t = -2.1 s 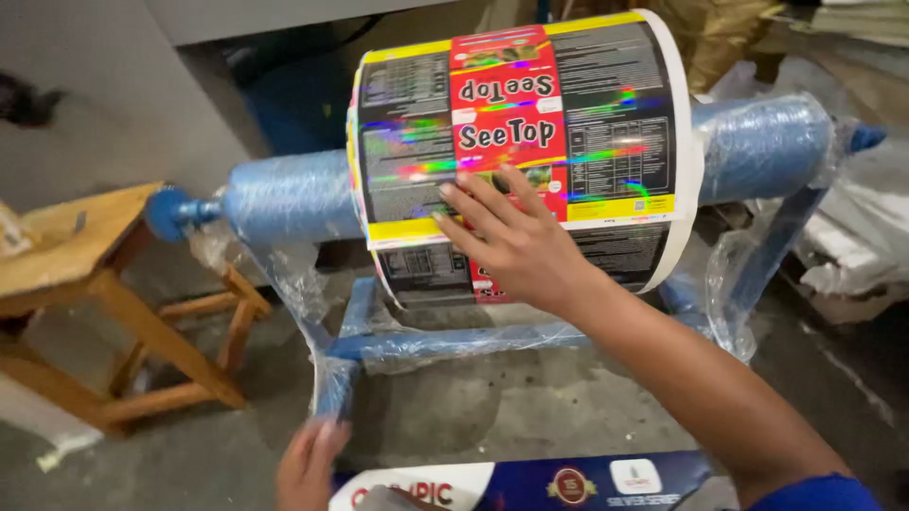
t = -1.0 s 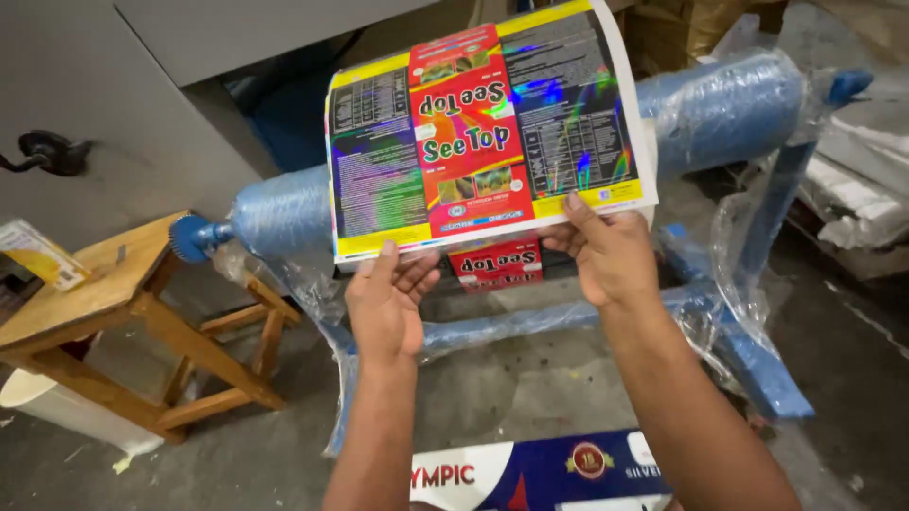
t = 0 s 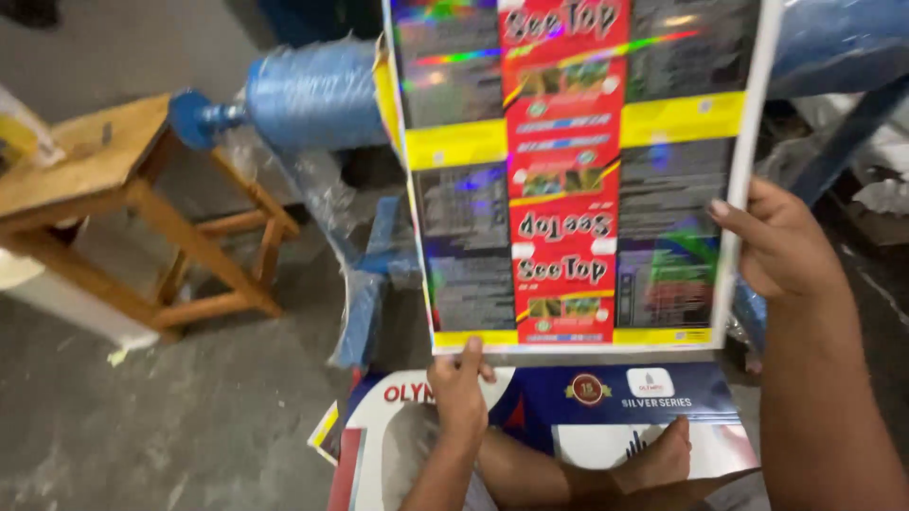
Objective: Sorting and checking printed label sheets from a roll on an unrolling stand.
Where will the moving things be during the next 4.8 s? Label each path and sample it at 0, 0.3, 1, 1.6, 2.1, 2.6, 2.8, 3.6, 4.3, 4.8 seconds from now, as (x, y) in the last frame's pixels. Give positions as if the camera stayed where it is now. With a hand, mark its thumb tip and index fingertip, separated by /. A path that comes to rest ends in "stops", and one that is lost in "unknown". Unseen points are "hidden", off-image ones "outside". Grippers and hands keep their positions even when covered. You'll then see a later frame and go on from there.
roll of printed SeeTop labels: (568, 35) (572, 23) outside outside outside (552, 7) (547, 10) (553, 22) (562, 61) (572, 30)
printed SeeTop label sheet: (565, 135) (558, 181) (560, 258) (573, 332) (531, 314) (522, 265) (523, 282) (518, 307) (577, 366) (571, 357)
left hand: (474, 338)/(480, 346) (469, 375)/(482, 383) unknown
right hand: (712, 206)/(703, 188) (711, 207)/(703, 178) (692, 211)/(681, 190) (732, 286)/(710, 252) (652, 275)/(642, 266) (630, 269)/(619, 262) (632, 275)/(620, 273) (609, 303)/(598, 303) (535, 299)/(537, 299) (588, 265)/(578, 253)

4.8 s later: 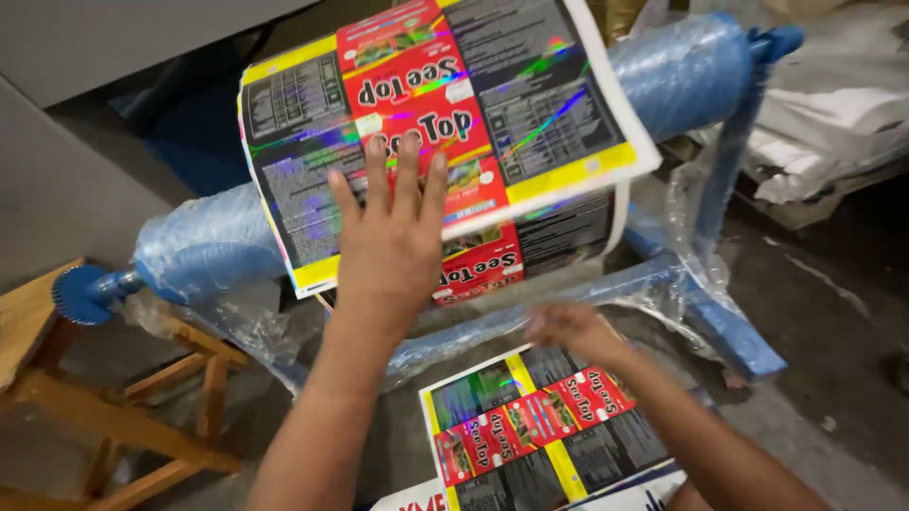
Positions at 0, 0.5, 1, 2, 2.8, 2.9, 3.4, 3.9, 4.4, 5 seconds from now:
roll of printed SeeTop labels: (440, 149) (434, 120) (422, 113) (426, 108) (420, 110) (422, 108) (424, 144) (440, 141) (439, 167) (436, 150)
printed SeeTop label sheet: (412, 78) (439, 160) (470, 293) (501, 377) (493, 379) (493, 375) (486, 409) (570, 393) (544, 422) (545, 439)
left hand: (429, 227)/(438, 159) (479, 358)/(476, 281) (425, 62)/(391, 4) (445, 76)/(401, 27) (567, 80)/outside (566, 82)/outside (567, 93)/(488, 13) (428, 178)/(386, 71) (447, 233)/(388, 107) (487, 285)/(439, 224)
right hand: (539, 328)/(527, 316) (599, 182)/(576, 184) (566, 269)/(554, 260) (617, 346)/(600, 323) (622, 370)/(599, 344) (619, 374)/(597, 346) (578, 405)/(575, 395) (555, 323)/(549, 309) (524, 355)/(517, 336) (620, 232)/(607, 236)

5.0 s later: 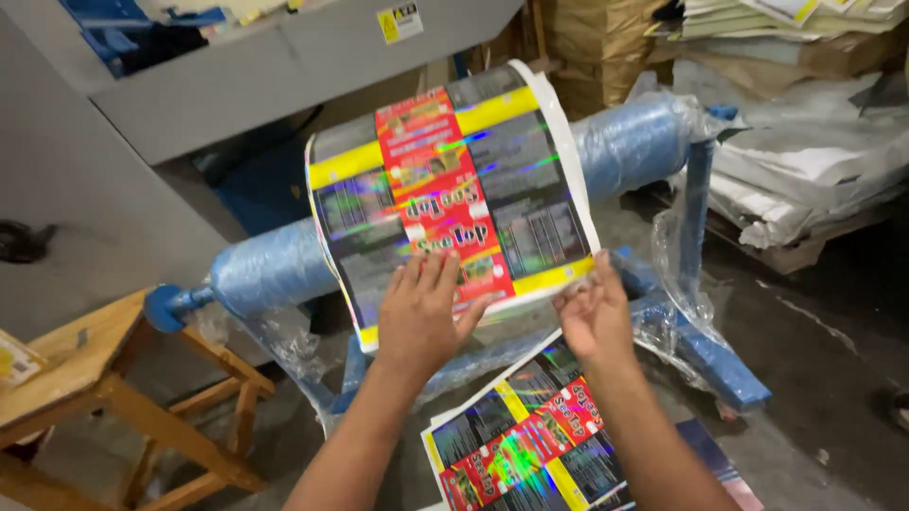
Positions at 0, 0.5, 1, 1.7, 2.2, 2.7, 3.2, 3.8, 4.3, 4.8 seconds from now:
roll of printed SeeTop labels: (447, 192) (442, 169) (440, 169) (438, 157) (429, 167) (433, 185) (441, 197) (442, 188) (435, 188) (430, 158)
printed SeeTop label sheet: (426, 149) (445, 209) (475, 309) (492, 399) (491, 378) (490, 436) (541, 427) (558, 447) stops
printed SeeTop label sheet: hidden hidden hidden hidden hidden hidden hidden (418, 123) (444, 232) (478, 355)
left hand: (485, 298)/(448, 248) (454, 159)/(421, 124) (453, 127)/(422, 105) (486, 122)/(451, 135) (544, 153)/(485, 91) (541, 158)/(482, 98) (430, 203)/(423, 153) (441, 233)/(437, 202) (468, 207)/(456, 157) (448, 121)/(435, 105)
right hand: (600, 264)/(590, 267) (607, 346)/(600, 343) (600, 338)/(571, 304) (627, 383)/(606, 360) (603, 394)/(587, 383) (596, 429)/(605, 436) (521, 370)/(522, 363) (619, 237)/(549, 244) (560, 259)/(549, 247) (609, 399)/(596, 378)

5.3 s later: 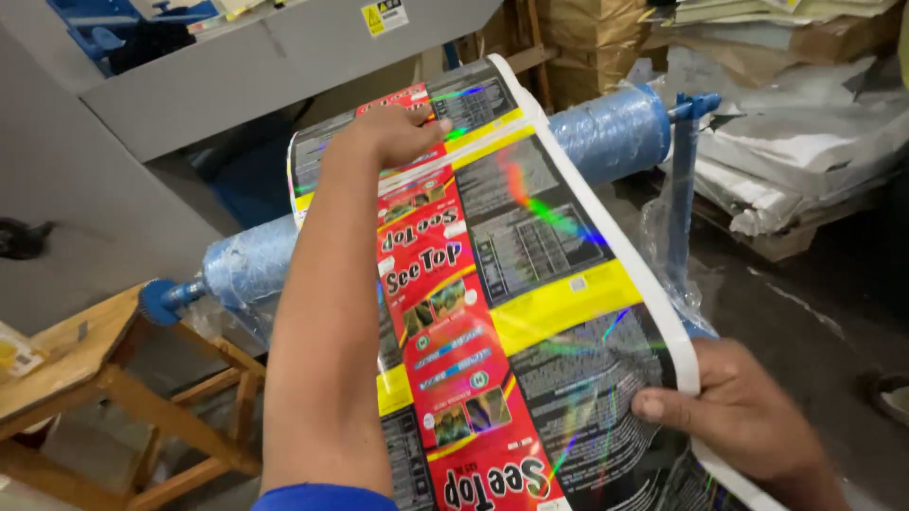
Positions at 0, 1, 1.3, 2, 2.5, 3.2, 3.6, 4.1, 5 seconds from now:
roll of printed SeeTop labels: (419, 156) (419, 158) (426, 166) (425, 187) (427, 180) (432, 163) (420, 159) (427, 157) (420, 170)
printed SeeTop label sheet: (454, 355) (470, 368) (455, 412) (522, 408) (535, 439) stops
printed SeeTop label sheet: hidden hidden hidden hidden (378, 111) (445, 249) (464, 347) (467, 379) (457, 389)
left hand: (451, 126)/(430, 115) (525, 140)/(476, 84) (528, 143)/(478, 86) (400, 179)/(400, 142) (420, 235)/(418, 196) (438, 150)/(410, 96) (448, 119)/(417, 102) (475, 126)/(436, 146) (532, 145)/(476, 89)
right hand: (653, 403)/(632, 387) (600, 411)/(584, 401) (571, 457)/(561, 450) (513, 353)/(510, 349) (540, 338)/(526, 344) (548, 279)/(541, 272) (589, 386)/(576, 369) (651, 438)/(630, 420) (571, 441)/(561, 437)

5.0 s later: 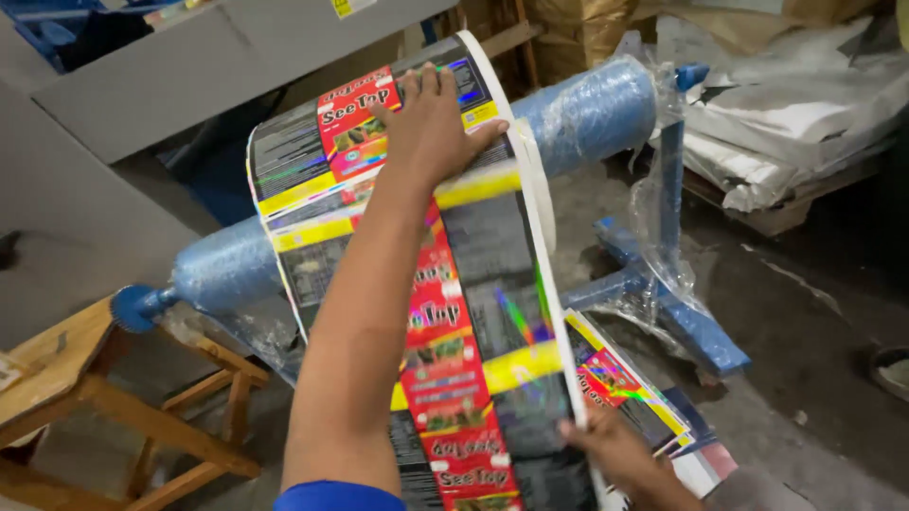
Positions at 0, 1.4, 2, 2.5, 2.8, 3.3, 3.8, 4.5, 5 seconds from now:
roll of printed SeeTop labels: (391, 163) (398, 182) (400, 179) (395, 167) (403, 162) (393, 154) (395, 155) (390, 176) (404, 188)
printed SeeTop label sheet: (447, 386) (486, 441) stops
printed SeeTop label sheet: hidden hidden (335, 123) (417, 264) (450, 321) (487, 398) (484, 405) (481, 383) (524, 416)
left hand: (507, 128)/(444, 70) (381, 149)/(382, 114) (401, 286)/(400, 254) (421, 155)/(407, 124) unknown
right hand: (568, 430)/(557, 425) (525, 216)/(513, 206) (537, 135)/(495, 157) (528, 263)/(522, 254) (557, 344)/(554, 341) (651, 395)/(655, 385) (638, 418)/(627, 400) (585, 393)/(575, 391) (583, 357)/(582, 351)

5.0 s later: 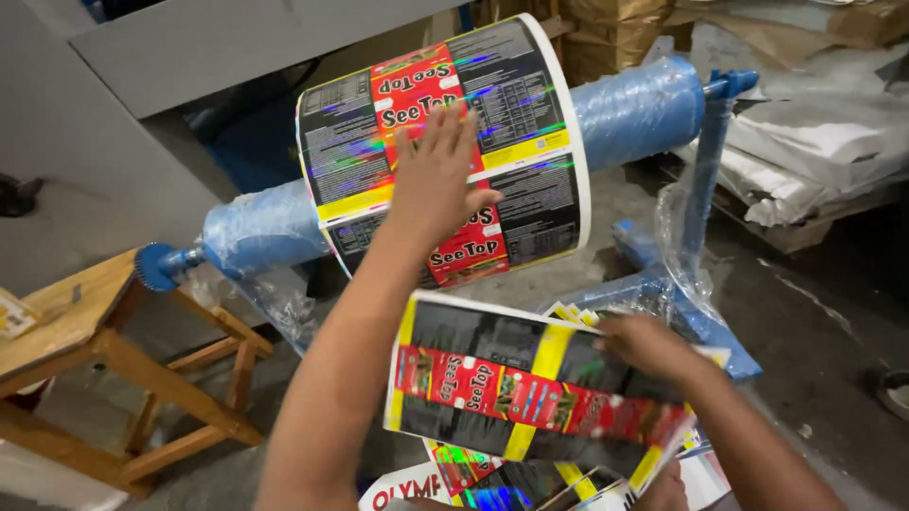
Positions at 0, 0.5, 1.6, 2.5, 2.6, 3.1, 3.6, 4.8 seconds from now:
roll of printed SeeTop labels: (443, 156) (434, 150) (428, 127) (436, 144) (434, 139) (447, 158) stops
printed SeeTop label sheet: (537, 400) (526, 456) (526, 456) (526, 456) (526, 456) (526, 456) hidden hidden
printed SeeTop label sheet: hidden (396, 76) (469, 308) (486, 330) (485, 326) (513, 376) (511, 413) (523, 449)
left hand: (505, 200)/(465, 112) (424, 201)/(424, 166) (447, 75)/(416, 65) (552, 124)/(491, 65) (552, 123)/(492, 65) (521, 143)/(480, 78) (437, 146)/(438, 102) (472, 302)/(464, 269)
right hand: (597, 347)/(596, 342) (516, 298)/(508, 297) (608, 378)/(595, 368) (582, 371)/(573, 365) (577, 368)/(569, 364) (597, 362)/(606, 362) (520, 353)/(511, 334) (579, 149)/(547, 161)

